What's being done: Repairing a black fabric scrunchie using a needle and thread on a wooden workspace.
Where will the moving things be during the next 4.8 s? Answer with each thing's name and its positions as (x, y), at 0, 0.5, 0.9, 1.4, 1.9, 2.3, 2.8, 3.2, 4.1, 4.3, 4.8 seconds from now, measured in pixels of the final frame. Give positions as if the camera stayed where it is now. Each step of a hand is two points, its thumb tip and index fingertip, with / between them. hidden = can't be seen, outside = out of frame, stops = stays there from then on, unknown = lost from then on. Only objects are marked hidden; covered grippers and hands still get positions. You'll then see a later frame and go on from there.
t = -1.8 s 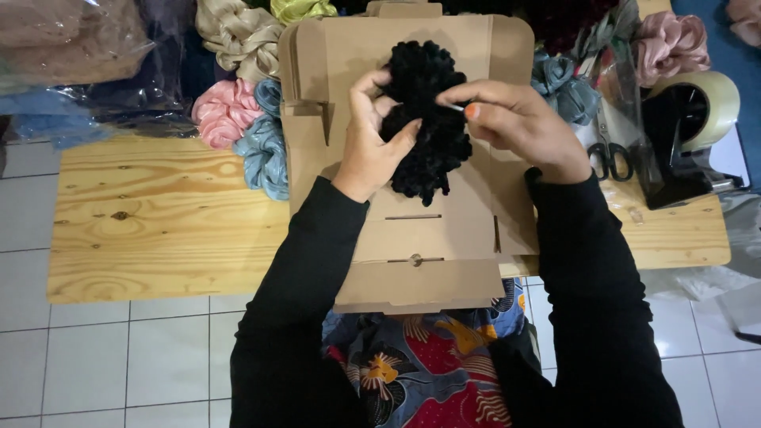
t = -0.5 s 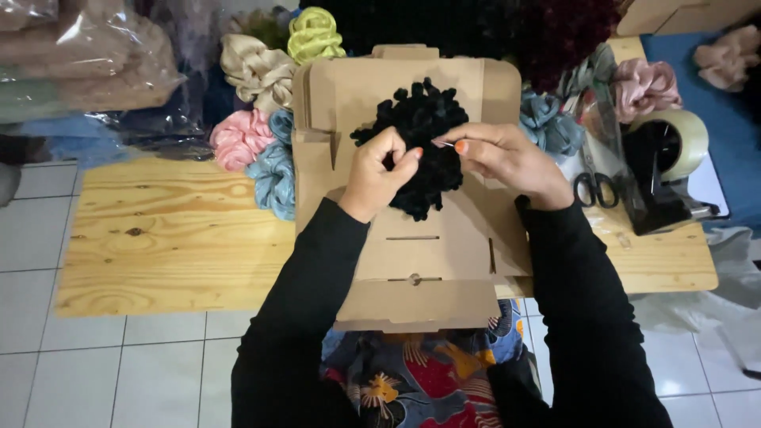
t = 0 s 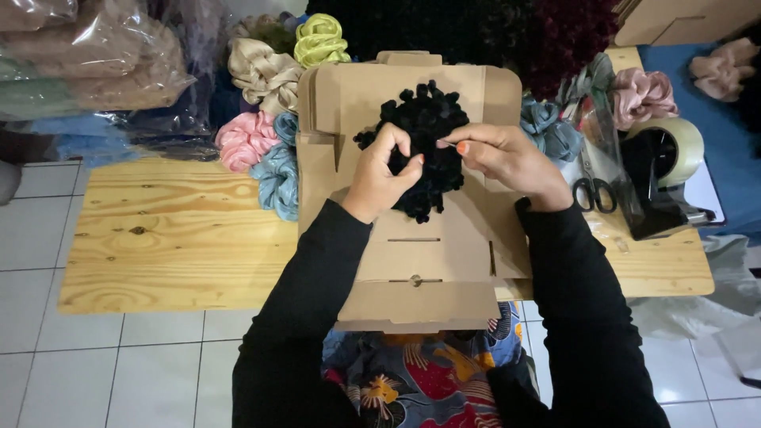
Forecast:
black fluffy scrunchie: (420, 149) (420, 152) (420, 152) (421, 155) (424, 154) (424, 155) (420, 145) (418, 150) (417, 139) (413, 133) (421, 143)
small metal needle tool: (452, 145) (466, 146) (452, 151) (456, 144) (458, 137) (458, 139) (459, 140) (452, 142) (456, 139) (461, 134) (445, 161)
left hand: (419, 156)/(406, 151) (416, 154)/(425, 141) (417, 151)/(410, 151) (423, 165)/(414, 167) (412, 165)/(406, 138) (416, 166)/(433, 154) (418, 158)/(412, 153) (421, 154)/(401, 164) (395, 147)/(405, 135) (391, 148)/(402, 146) (421, 154)/(402, 136)

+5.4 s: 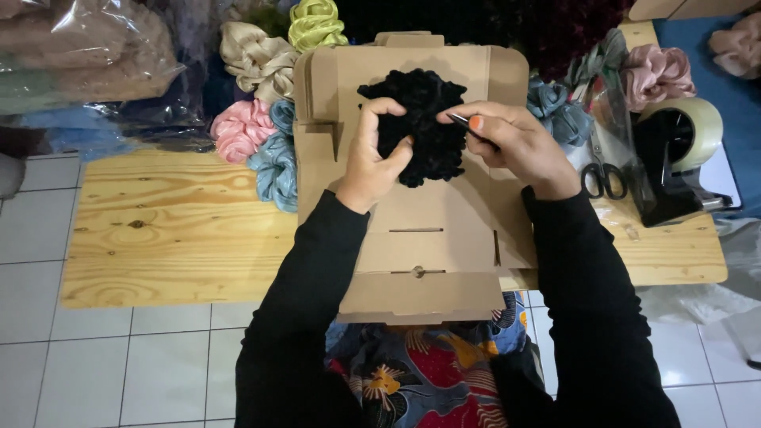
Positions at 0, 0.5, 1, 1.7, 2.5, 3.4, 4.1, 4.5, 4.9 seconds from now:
small metal needle tool: (460, 119) (450, 128) (457, 122) (451, 127) (456, 126) (452, 135) (466, 125) (470, 120) (462, 117)
left hand: (408, 137)/(398, 108) (406, 138)/(404, 119) (410, 142)/(408, 125) (406, 140)/(411, 122) (407, 142)/(423, 126) (421, 143)/(400, 124) (416, 153)/(430, 138) (412, 147)/(422, 134) (412, 147)/(422, 134)
right hand: (475, 123)/(444, 116) (464, 129)/(440, 122) (474, 125)/(447, 113) (468, 129)/(442, 117) (473, 129)/(449, 118) (465, 139)/(443, 139) (481, 127)/(454, 116) (485, 122)/(460, 110) (478, 120)/(455, 106)

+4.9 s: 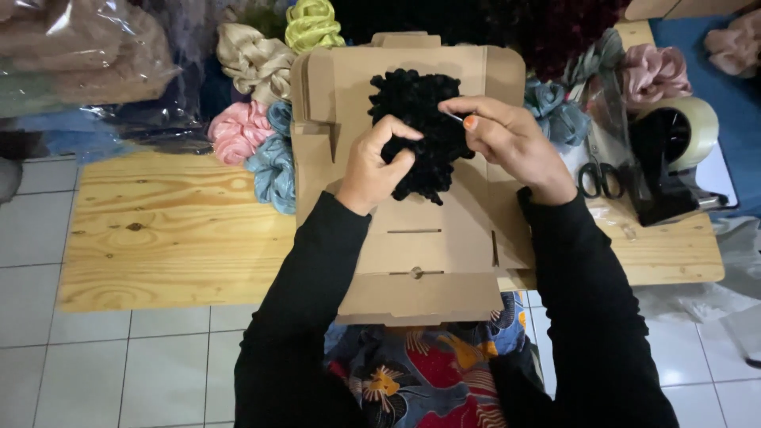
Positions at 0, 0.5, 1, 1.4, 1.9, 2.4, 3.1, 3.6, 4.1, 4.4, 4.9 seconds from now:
small metal needle tool: (457, 118) (445, 129) (460, 120) (449, 126) (451, 126) (458, 124) (453, 115) (441, 129) (445, 123) stops
left hand: (407, 149)/(417, 135) (419, 142)/(400, 146) (409, 136)/(388, 98) (411, 144)/(401, 101) (407, 140)/(404, 106) (403, 138)/(412, 111) (399, 154)/(422, 129) (392, 123)/(400, 151) (407, 140)/(386, 132) (416, 141)/(389, 113) (415, 146)/(401, 106)
right hand: (472, 120)/(449, 106) (458, 128)/(436, 123) (473, 120)/(448, 112) (466, 125)/(442, 113) (469, 126)/(443, 121) (472, 127)/(444, 121) (467, 113)/(444, 108) (454, 129)/(432, 112) (461, 123)/(432, 117) (459, 124)/(433, 106) (456, 123)/(430, 116)

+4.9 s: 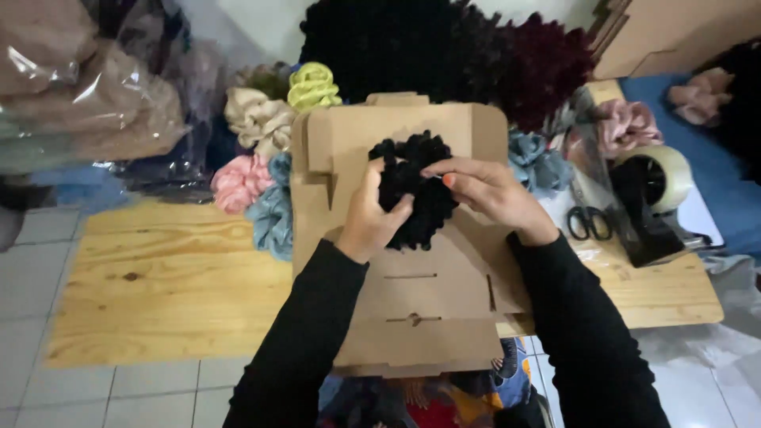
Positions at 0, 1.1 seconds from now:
right hand: (447, 173)/(422, 167) (439, 182)/(410, 181)

